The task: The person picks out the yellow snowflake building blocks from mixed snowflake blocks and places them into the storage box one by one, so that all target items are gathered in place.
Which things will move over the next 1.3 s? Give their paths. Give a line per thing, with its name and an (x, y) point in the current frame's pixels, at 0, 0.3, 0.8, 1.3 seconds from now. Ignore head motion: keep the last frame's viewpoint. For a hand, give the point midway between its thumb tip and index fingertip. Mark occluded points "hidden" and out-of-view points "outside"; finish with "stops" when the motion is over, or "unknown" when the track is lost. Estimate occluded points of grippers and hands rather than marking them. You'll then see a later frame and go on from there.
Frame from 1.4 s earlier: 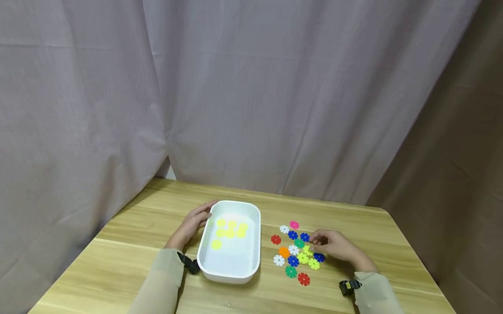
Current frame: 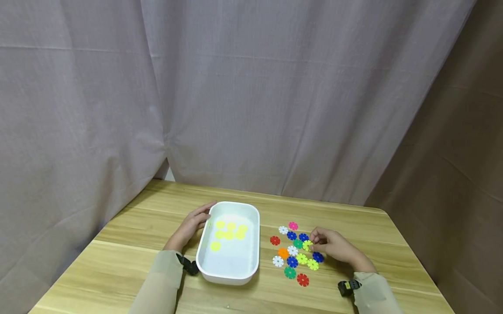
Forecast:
yellow snowflake block: (307, 246) (308, 242) (308, 241) (297, 233)
right hand: (318, 243) (319, 240) (318, 238) (308, 230)

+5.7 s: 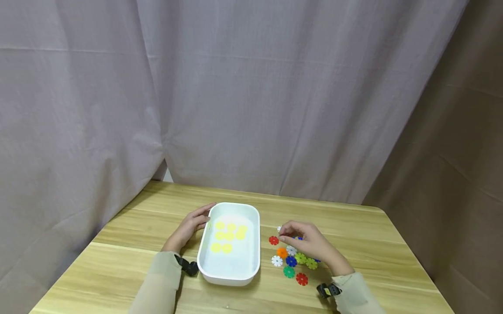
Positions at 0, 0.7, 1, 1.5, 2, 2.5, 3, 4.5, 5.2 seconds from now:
yellow snowflake block: (300, 258) (300, 258) (300, 258) (300, 258) (301, 256) (301, 254) (300, 251) (275, 228) (243, 234)
right hand: (288, 236) (307, 258) (307, 258) (307, 258) (308, 255) (307, 251) (307, 249) (284, 225) (252, 232)

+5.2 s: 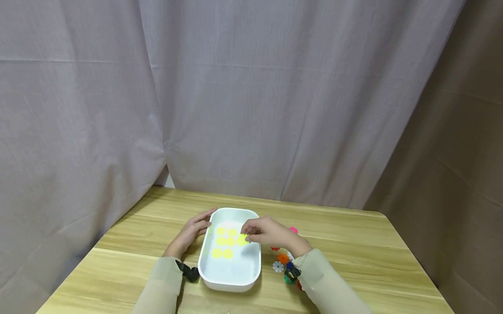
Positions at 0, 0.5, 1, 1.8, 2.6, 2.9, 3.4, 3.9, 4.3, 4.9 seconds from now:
yellow snowflake block: (244, 239) (242, 247) (242, 250) stops
right hand: (253, 237) (249, 242) (249, 247) (247, 244) (252, 238) (255, 236) (260, 235) (284, 239) (311, 256) (318, 266)

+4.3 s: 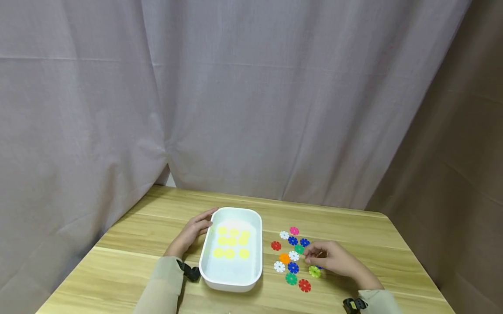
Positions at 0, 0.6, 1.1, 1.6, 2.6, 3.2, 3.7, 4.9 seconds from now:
yellow snowflake block: (314, 271) (314, 270) (313, 270) (314, 270) (308, 262) (289, 254) (266, 247) (217, 267)
right hand: (313, 256) (320, 267) (320, 268) (322, 269) (315, 259) (295, 250) (275, 244) (228, 262)

